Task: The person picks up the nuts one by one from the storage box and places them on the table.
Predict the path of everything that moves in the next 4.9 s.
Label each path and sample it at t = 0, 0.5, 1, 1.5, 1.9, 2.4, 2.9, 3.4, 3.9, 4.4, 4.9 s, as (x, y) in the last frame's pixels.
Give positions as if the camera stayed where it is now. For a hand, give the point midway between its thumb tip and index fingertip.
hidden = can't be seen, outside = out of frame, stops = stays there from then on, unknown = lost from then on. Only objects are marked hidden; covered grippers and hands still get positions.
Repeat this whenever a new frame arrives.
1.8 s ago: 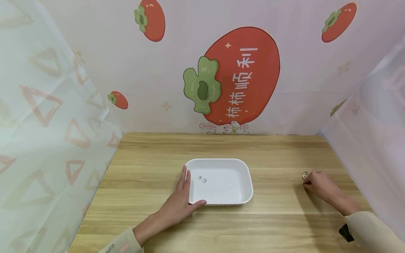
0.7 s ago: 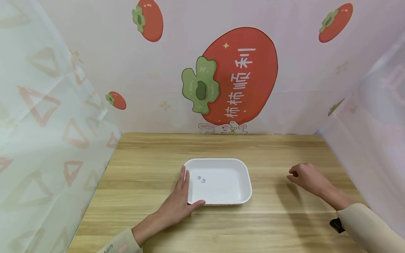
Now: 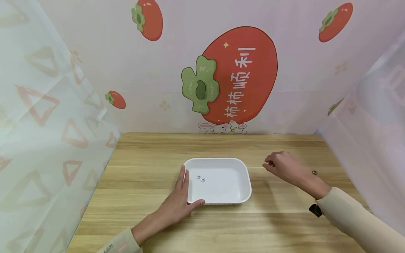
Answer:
right hand: (263, 166) (249, 165) (231, 166) (217, 171) (207, 174) (204, 180) (203, 180) (200, 180) (201, 181) (204, 179) (204, 178)

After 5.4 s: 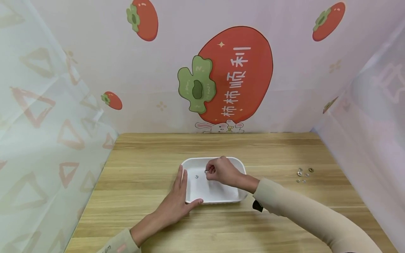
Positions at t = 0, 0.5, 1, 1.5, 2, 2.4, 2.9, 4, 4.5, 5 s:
larger silver nut: (206, 171) (210, 167) (218, 163) (229, 160) (245, 161) (259, 160) (273, 160) (300, 158) (298, 166) (293, 174)
right hand: (204, 175) (208, 171) (214, 167) (227, 163) (242, 164) (256, 163) (271, 163) (299, 161) (297, 170) (293, 177)

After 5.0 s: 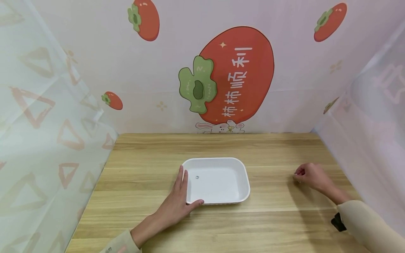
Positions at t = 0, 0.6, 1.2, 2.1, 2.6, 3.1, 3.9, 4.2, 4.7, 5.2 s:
right hand: (294, 178) (293, 180) (293, 179) (286, 170) (269, 163) (252, 160) (223, 158) (213, 161) (200, 170) (195, 176)

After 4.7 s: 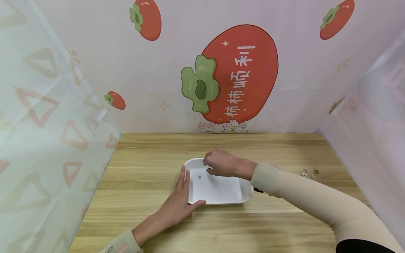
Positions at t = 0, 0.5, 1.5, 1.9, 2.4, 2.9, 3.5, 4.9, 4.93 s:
smaller silver nut: (199, 177) (199, 177) (199, 177) (199, 177) (200, 177) (203, 175) (207, 173) (226, 165) (227, 165)
right hand: (202, 170) (197, 176) (196, 178) (196, 177) (196, 178) (200, 178) (204, 176) (223, 168) (223, 169)

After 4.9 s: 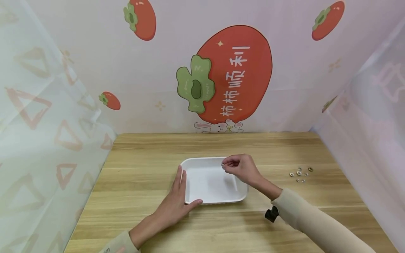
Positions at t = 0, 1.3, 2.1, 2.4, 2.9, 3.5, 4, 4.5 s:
smaller silver nut: (223, 164) (256, 163) (276, 166) (282, 168) (289, 173) (292, 178) stops
right hand: (220, 168) (253, 165) (273, 169) (280, 170) (287, 176) (291, 181) stops

